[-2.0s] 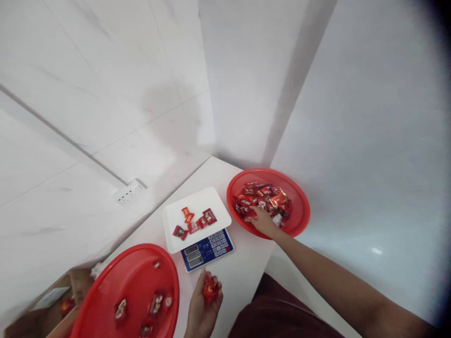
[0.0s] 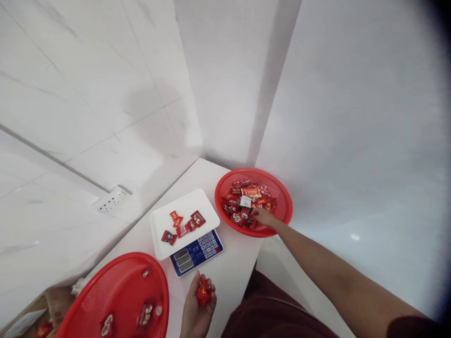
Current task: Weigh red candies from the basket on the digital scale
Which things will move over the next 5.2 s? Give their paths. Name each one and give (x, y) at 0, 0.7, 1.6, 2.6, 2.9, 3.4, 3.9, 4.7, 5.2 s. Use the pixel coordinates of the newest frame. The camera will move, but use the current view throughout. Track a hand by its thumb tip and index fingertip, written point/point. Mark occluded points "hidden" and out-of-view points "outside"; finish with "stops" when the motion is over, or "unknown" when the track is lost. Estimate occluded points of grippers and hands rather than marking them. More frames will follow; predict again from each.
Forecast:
bunch of orange-red candies: (204, 291) (192, 266) (186, 285) (194, 305) (199, 318) (207, 329) (211, 331) (203, 297) (202, 285)
small red and white candy: (252, 215) (211, 248) (207, 255) (177, 206) stops
left hand: (200, 272)/(203, 277) (202, 260)/(199, 252) (187, 265)/(189, 266) (193, 291)/(193, 287) (200, 300)/(200, 303) (215, 333)/(210, 324) (214, 337)/(213, 329) (206, 288)/(204, 291) (205, 274)/(203, 276)
right hand: (251, 218)/(251, 216) (202, 247)/(203, 254) (191, 249)/(199, 259) (210, 271)/(206, 266) (223, 290)/(220, 286) (212, 325)/(214, 324) (217, 329)/(218, 332) (246, 226)/(244, 212) (244, 219)/(248, 221)

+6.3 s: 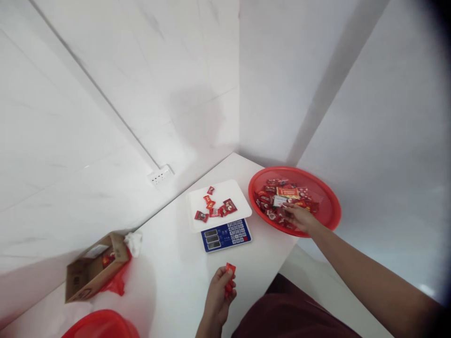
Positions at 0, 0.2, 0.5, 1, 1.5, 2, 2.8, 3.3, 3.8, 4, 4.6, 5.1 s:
bunch of orange-red candies: (230, 278) (227, 283) (226, 281) (227, 286) (257, 251) (274, 225) hidden hidden hidden hidden hidden hidden
orange wrapped candy: (207, 199) (207, 199) (207, 199) (207, 199) (207, 199) (207, 199) (207, 199) (207, 199) (207, 199) (209, 200) (216, 202) hidden
red wrapped candy: (214, 212) (214, 212) (214, 212) (214, 212) (214, 212) (210, 210) (204, 206) hidden hidden hidden hidden hidden
dark red candy packets: (228, 207) (228, 207) (228, 207) (228, 207) (228, 207) (228, 207) (228, 207) (228, 207) (228, 207) (228, 207) (235, 204) (215, 195)
left hand: (232, 269)/(230, 271) (229, 273)/(227, 276) (227, 273)/(226, 276) (229, 277)/(227, 280) (263, 255)/(262, 245) (227, 218)/(221, 208) (207, 206)/(206, 203) (175, 262)/(171, 254) (224, 208)/(211, 196) (219, 194)/(210, 186) (241, 208)/(233, 195) (217, 196)/(218, 197)
right hand: (283, 209)/(284, 203) (283, 207)/(284, 204) (279, 210)/(280, 202) (277, 208)/(282, 197) (245, 233)/(235, 242) (268, 211)/(263, 212) (276, 207)/(275, 209) stops

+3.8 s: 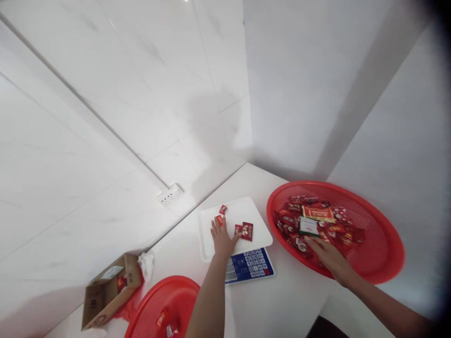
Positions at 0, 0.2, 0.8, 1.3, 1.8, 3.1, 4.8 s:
bunch of orange-red candies: hidden hidden hidden hidden hidden (258, 296) (275, 284)
orange wrapped candy: (220, 219) (222, 220) (230, 223) hidden hidden hidden hidden
dark red candy packets: (245, 231) (245, 231) (253, 229) (228, 218) (174, 300) (184, 321) (184, 321)
small orange-red candy: hidden hidden hidden hidden hidden (262, 268) (221, 227)
left hand: (239, 233)/(223, 218) (233, 216)/(222, 206) (260, 234)/(249, 217) (230, 219)/(231, 219) (180, 299)/(172, 289) (248, 290)/(253, 277) (274, 265)/(268, 263)
right hand: (305, 237)/(303, 241) (304, 236)/(302, 241) (304, 235)/(302, 241) (304, 236)/(303, 241) (312, 234)/(310, 236) (264, 285)/(260, 270) unknown

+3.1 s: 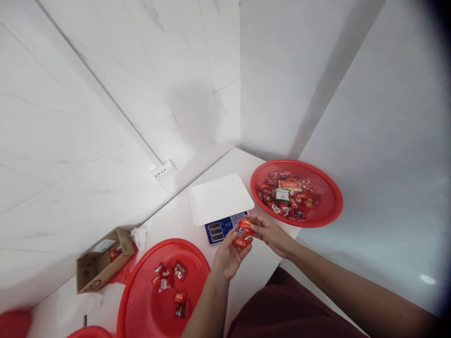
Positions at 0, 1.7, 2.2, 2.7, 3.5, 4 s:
bunch of orange-red candies: (243, 235) (255, 232) (257, 229) (257, 230) (266, 221) (245, 229)
small orange-red candy: (245, 225) (211, 199) stops
handful of red patterned candies: hidden hidden hidden hidden (298, 190) (267, 209)
left hand: (236, 231)/(239, 225) (255, 219)/(250, 219) (255, 216)/(252, 218) (255, 217)/(253, 219) (266, 207)/(262, 208) (244, 215)/(244, 216)

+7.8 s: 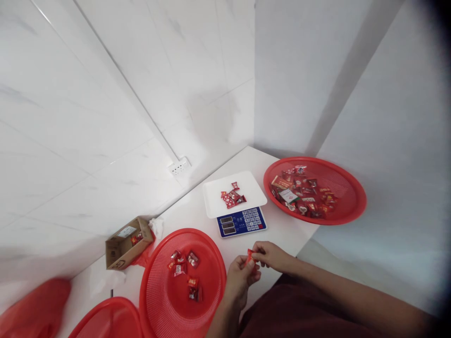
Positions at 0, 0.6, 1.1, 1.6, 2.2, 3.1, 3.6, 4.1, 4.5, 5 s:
bunch of orange-red candies: (250, 255) (221, 217) (219, 200) stops
red and gold candy: hidden hidden hidden hidden (299, 205) (234, 218) (223, 185) stops
handful of dark red candies: hidden hidden hidden (303, 205) (307, 207) (283, 255) (279, 254) (259, 259) (257, 269) (256, 268)
left hand: (253, 258)/(253, 261) (225, 215)/(222, 215) (253, 251)/(252, 251) (253, 242)/(253, 242) (259, 237)/(259, 239) (233, 212)/(236, 218) (260, 238)/(261, 237) (253, 244)/(258, 247) (253, 256)/(257, 258) (260, 264)/(257, 261)
right hand: (251, 256)/(254, 258) (259, 245)/(260, 246) (293, 205)/(291, 201) (301, 208)/(299, 199) (291, 195)/(289, 193) (267, 241)/(262, 235) (262, 235)/(258, 234) (251, 246)/(246, 243) (257, 262)/(251, 257) (260, 263)/(254, 255)

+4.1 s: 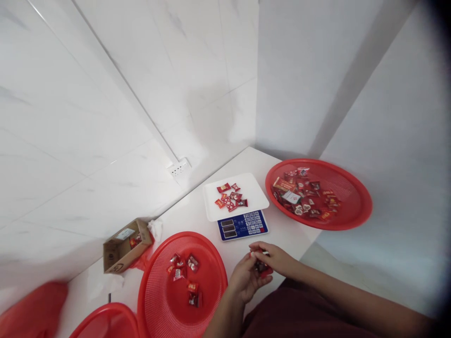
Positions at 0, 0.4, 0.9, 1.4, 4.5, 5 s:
handful of dark red candies: (261, 267) (260, 277) (259, 276) (259, 267) (300, 211) hidden
left hand: (255, 251)/(261, 253) (256, 263)/(259, 265) (263, 273)/(259, 268) (263, 270)/(257, 264) unknown
right hand: (254, 252)/(248, 249) (260, 269)/(253, 264) (263, 270)/(256, 262) (264, 271)/(256, 261) (296, 209)/(300, 206) (295, 207)/(299, 201)

